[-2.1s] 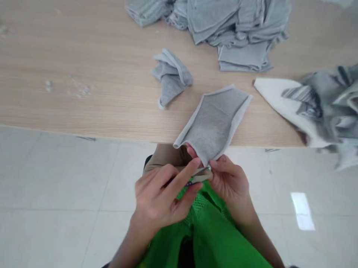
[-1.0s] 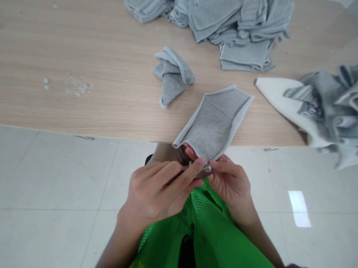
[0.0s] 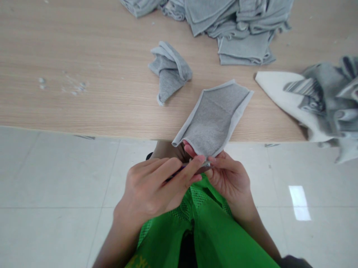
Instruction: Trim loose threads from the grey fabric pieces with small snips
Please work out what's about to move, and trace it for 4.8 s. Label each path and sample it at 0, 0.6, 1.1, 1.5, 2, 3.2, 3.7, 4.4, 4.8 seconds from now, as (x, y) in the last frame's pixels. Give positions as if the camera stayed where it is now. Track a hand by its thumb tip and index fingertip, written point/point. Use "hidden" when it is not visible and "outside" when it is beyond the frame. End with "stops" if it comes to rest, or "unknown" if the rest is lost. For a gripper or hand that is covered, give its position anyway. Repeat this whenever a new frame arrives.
purple-handled thread snips: (197, 168) (196, 167) (196, 167) (196, 169) (196, 171) (189, 173) (197, 173) (202, 167) (204, 165)
left hand: (193, 175)/(201, 163) (193, 175)/(201, 163) (192, 175)/(200, 162) (190, 176)/(198, 163) (194, 176)/(198, 164) (185, 162)/(199, 162) (192, 164)/(204, 163) (212, 176)/(215, 151) (212, 173)/(213, 149)
right hand: (209, 162)/(198, 140) (207, 161)/(197, 139) (206, 161)/(200, 138) (206, 159)/(200, 137) (203, 161)/(196, 147) (206, 166)/(200, 168) (210, 165)/(203, 154) (213, 163)/(214, 158) (214, 165)/(217, 161)

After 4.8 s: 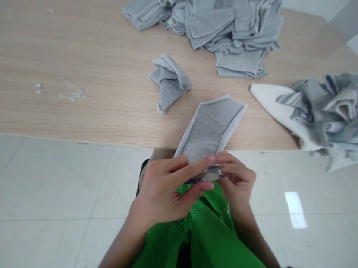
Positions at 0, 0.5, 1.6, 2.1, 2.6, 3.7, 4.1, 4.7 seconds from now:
purple-handled thread snips: (204, 175) (205, 174) (200, 158) (167, 114) (146, 123) (77, 112) (78, 106) (60, 103)
grey fabric piece with light edging: (211, 128) (211, 128) (214, 119) (200, 83) (183, 88) (142, 102) (152, 109) (153, 110)
left hand: (212, 183)/(213, 160) (214, 184)/(215, 162) (207, 162)/(211, 144) (175, 115)/(180, 106) (151, 122)/(158, 116) (80, 103)/(85, 128) (81, 97)/(83, 120) (48, 95)/(82, 105)
right hand: (213, 175)/(217, 172) (214, 173)/(215, 172) (211, 155)/(214, 153) (183, 113)/(180, 105) (159, 118)/(152, 114) (97, 105)/(92, 109) (95, 102)/(95, 107) (93, 104)/(91, 108)

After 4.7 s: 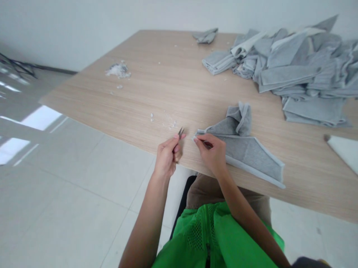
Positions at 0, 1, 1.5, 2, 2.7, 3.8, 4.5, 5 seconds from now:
purple-handled thread snips: (179, 137) (222, 175) (225, 172) (226, 173) (219, 170) (175, 146) (186, 159) (205, 162)
grey fabric piece with light edging: (242, 153) (261, 155) (257, 152) (255, 152) (252, 151) (226, 152) (262, 157) (292, 163)
left hand: (180, 134)/(185, 137) (228, 180)/(230, 162) (231, 178)/(230, 160) (230, 177)/(230, 162) (223, 174)/(224, 161) (178, 142)/(178, 158) (183, 163)/(190, 157) (210, 164)/(211, 162)
right hand: (197, 140)/(194, 142) (232, 172)/(235, 170) (234, 172)/(237, 168) (233, 171)/(235, 169) (228, 169)/(229, 166) (183, 141)/(181, 144) (225, 160)/(222, 159) (260, 169)/(253, 169)

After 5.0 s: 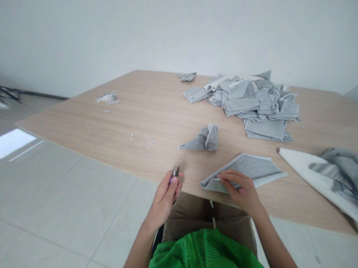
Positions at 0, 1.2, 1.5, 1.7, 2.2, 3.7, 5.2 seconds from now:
purple-handled thread snips: (175, 176) (217, 190) (215, 179) (211, 171) (217, 152) (224, 149) (226, 149)
grey fabric piece with light edging: (245, 170) (253, 174) (254, 169) (254, 168) (260, 162) (256, 154) (257, 158)
left hand: (177, 176)/(182, 176) (219, 188)/(219, 190) (217, 180)/(217, 184) (215, 169)/(216, 175) (228, 152)/(218, 162) (235, 150)/(229, 159) (238, 150)/(224, 158)
right hand: (222, 179)/(217, 179) (239, 176)/(232, 173) (225, 176)/(220, 177) (223, 168)/(218, 170) (224, 164)/(223, 159) (238, 154)/(237, 148) (241, 149)/(234, 148)

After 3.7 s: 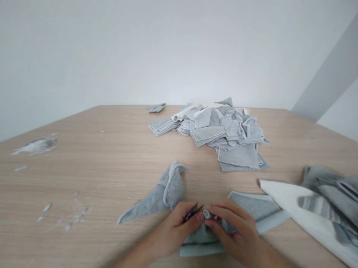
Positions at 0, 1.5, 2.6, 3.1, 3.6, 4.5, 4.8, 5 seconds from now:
purple-handled thread snips: (191, 213) (192, 217) (201, 217) (202, 217) stops
grey fabric piece with light edging: (235, 216) (239, 220) (234, 209) (234, 210) (233, 210) stops
left hand: (204, 216)/(203, 225) (206, 218)/(192, 231) (203, 222)/(210, 201) (205, 223)/(210, 203) (206, 224)/(210, 205) stops
right hand: (211, 221)/(206, 213) (214, 207)/(206, 207) (213, 214)/(209, 211) (213, 217)/(210, 215) (212, 216)/(207, 216) (213, 219)/(209, 211) stops

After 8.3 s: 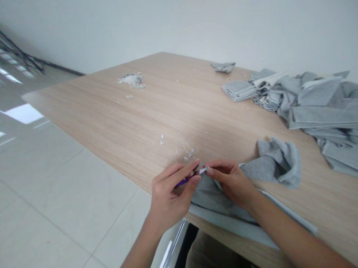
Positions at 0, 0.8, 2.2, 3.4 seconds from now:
right hand: (206, 173)/(205, 167) (206, 174)/(206, 168) (201, 167)/(203, 163) (206, 167)/(205, 163)

